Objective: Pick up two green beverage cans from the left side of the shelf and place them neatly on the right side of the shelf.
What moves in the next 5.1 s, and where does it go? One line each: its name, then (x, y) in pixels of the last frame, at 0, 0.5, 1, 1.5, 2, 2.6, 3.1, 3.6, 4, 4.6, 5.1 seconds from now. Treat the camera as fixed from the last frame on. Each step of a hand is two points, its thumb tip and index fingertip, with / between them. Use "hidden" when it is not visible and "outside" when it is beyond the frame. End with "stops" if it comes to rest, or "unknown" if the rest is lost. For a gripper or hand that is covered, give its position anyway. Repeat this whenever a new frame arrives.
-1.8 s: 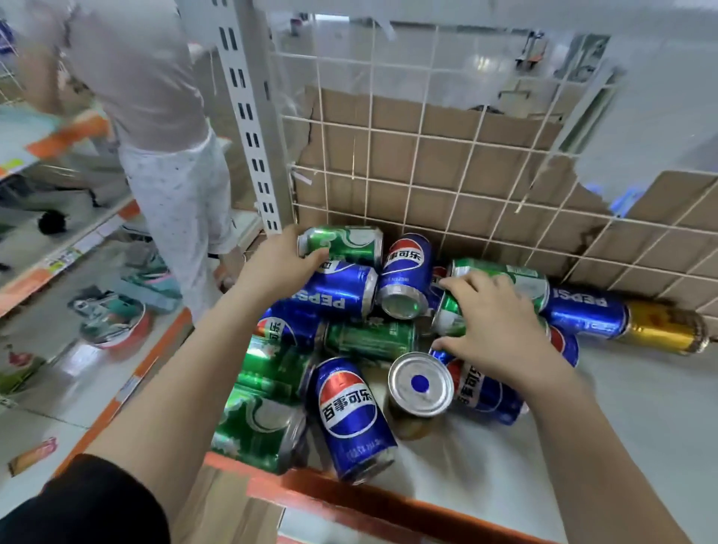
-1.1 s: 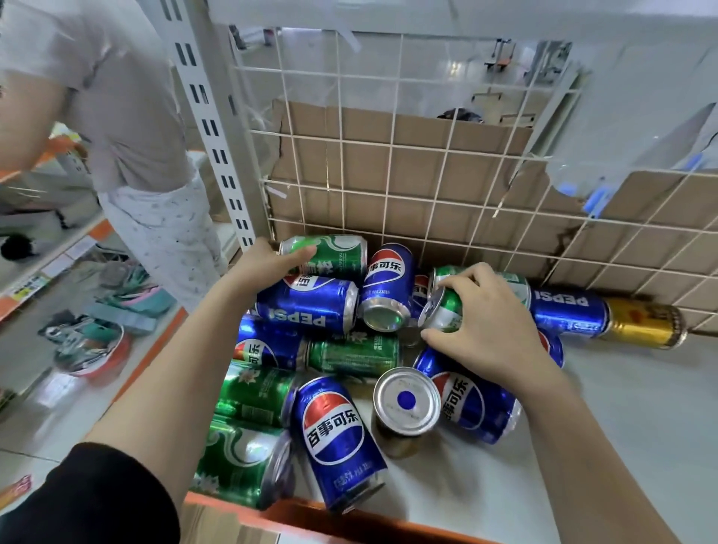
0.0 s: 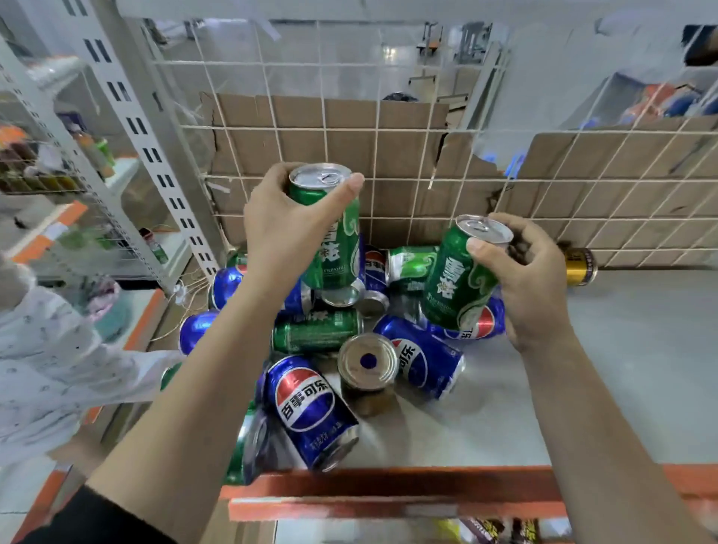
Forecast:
green beverage can: (329, 228) (597, 330) outside outside outside outside outside outside outside outside outside
green beverage can: (463, 274) (694, 372) outside outside outside outside outside outside outside outside outside
left hand: (362, 179)/(327, 173) (712, 311)/(655, 275) outside outside outside outside outside outside outside outside outside
right hand: (463, 243)/(478, 218) outside outside outside outside outside outside outside outside outside outside

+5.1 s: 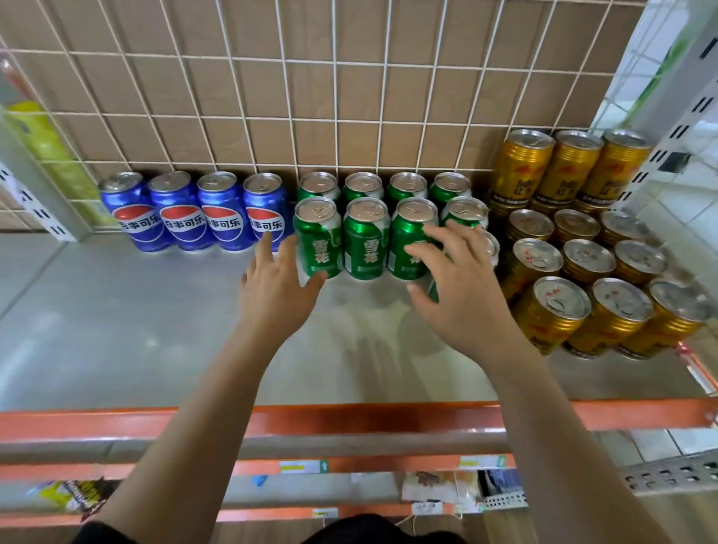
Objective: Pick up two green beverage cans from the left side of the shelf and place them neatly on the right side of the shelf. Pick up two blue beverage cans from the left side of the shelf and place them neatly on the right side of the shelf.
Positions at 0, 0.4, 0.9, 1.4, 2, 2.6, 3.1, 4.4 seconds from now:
left hand: (321, 268)/(286, 228) (129, 384)/(103, 352) outside outside outside outside outside outside
right hand: (414, 285)/(414, 252) (265, 378)/(270, 339) outside outside outside outside outside outside

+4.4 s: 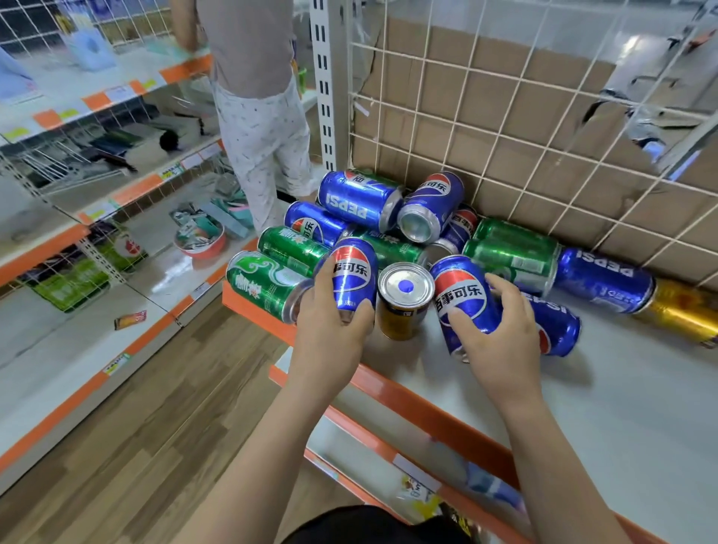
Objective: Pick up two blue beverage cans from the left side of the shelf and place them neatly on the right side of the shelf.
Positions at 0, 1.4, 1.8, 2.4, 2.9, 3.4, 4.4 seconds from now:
blue Pepsi can: (353, 280) (597, 515) outside hidden hidden outside outside
blue Pepsi can: (466, 303) outside outside hidden hidden hidden outside
left hand: (366, 299)/(336, 251) outside/(619, 442) outside unknown
right hand: (451, 308)/(484, 272) outside unknown

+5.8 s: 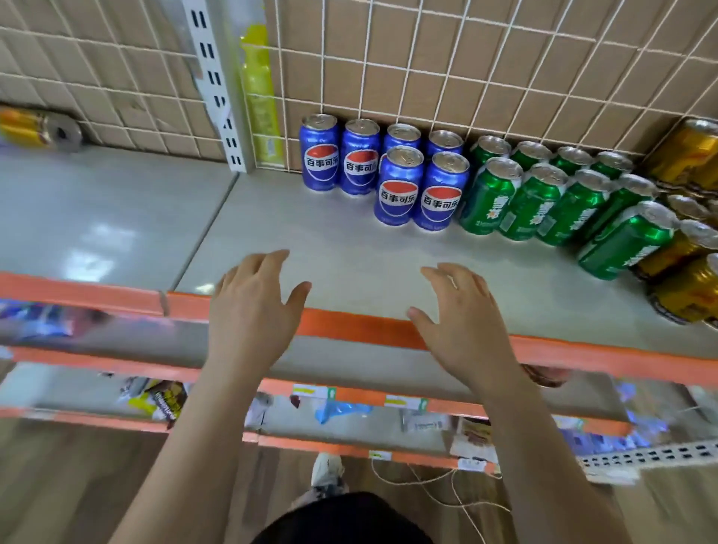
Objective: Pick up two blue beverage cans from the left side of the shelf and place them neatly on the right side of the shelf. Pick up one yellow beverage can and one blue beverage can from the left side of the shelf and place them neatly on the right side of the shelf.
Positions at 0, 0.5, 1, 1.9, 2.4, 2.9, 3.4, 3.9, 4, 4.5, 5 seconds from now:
left hand: (303, 281)/(283, 248) (42, 442)/(5, 403) outside outside outside outside outside outside outside outside outside
right hand: (408, 306)/(423, 265) (224, 395)/(234, 348) outside outside outside outside outside outside outside outside outside

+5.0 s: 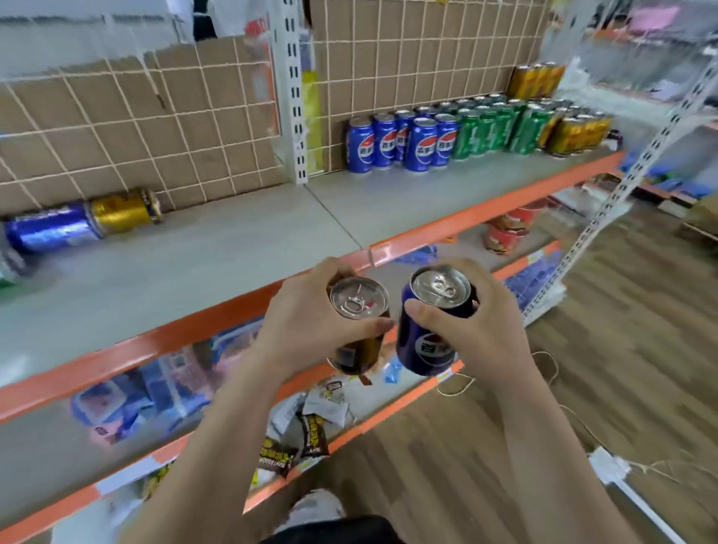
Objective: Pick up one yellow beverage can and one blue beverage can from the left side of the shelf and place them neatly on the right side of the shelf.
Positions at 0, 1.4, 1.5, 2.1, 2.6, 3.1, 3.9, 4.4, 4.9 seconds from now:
gold beverage can: (357, 325) (424, 151) (414, 153) (406, 159) (426, 155) (523, 115) (556, 77) (547, 88) (547, 88)
blue Pepsi can: (433, 320) (451, 147) (437, 139) (397, 153) stops
left hand: (393, 323)/(362, 279) (446, 140)/(410, 138) (432, 146)/(401, 139) (424, 152)/(391, 145) (442, 151)/(417, 139) (546, 108)/(511, 103) (569, 68)/(546, 61) (557, 78)/(539, 64) (559, 81)/(531, 68)
right hand: (403, 310)/(419, 274) (445, 140)/(445, 125) (435, 126)/(426, 119) (393, 139)/(392, 128) (417, 131)/(414, 109) (524, 131)/(519, 117) (581, 110)/(576, 101) stops

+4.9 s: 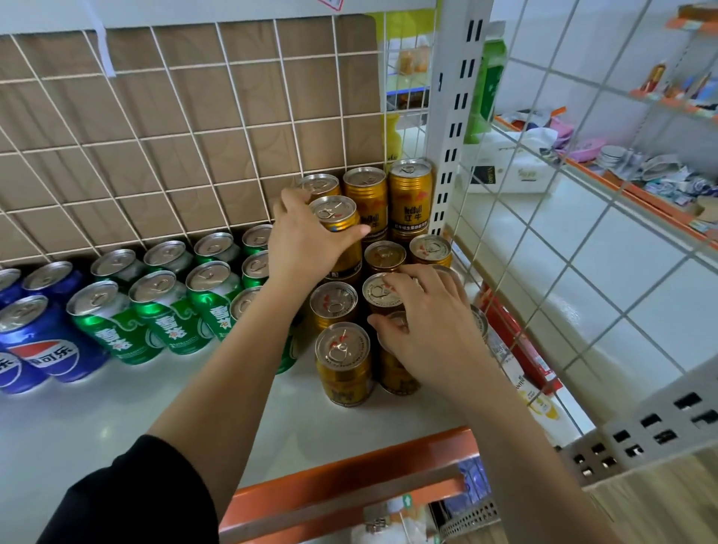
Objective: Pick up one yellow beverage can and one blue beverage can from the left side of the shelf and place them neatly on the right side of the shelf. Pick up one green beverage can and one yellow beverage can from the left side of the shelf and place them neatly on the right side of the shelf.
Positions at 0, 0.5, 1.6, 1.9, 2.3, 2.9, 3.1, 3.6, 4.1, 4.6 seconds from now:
left hand: (366, 223)/(306, 190) (342, 239)/(305, 204) outside outside unknown
right hand: (369, 316)/(385, 277) (365, 318)/(380, 279) outside outside outside outside outside outside outside outside

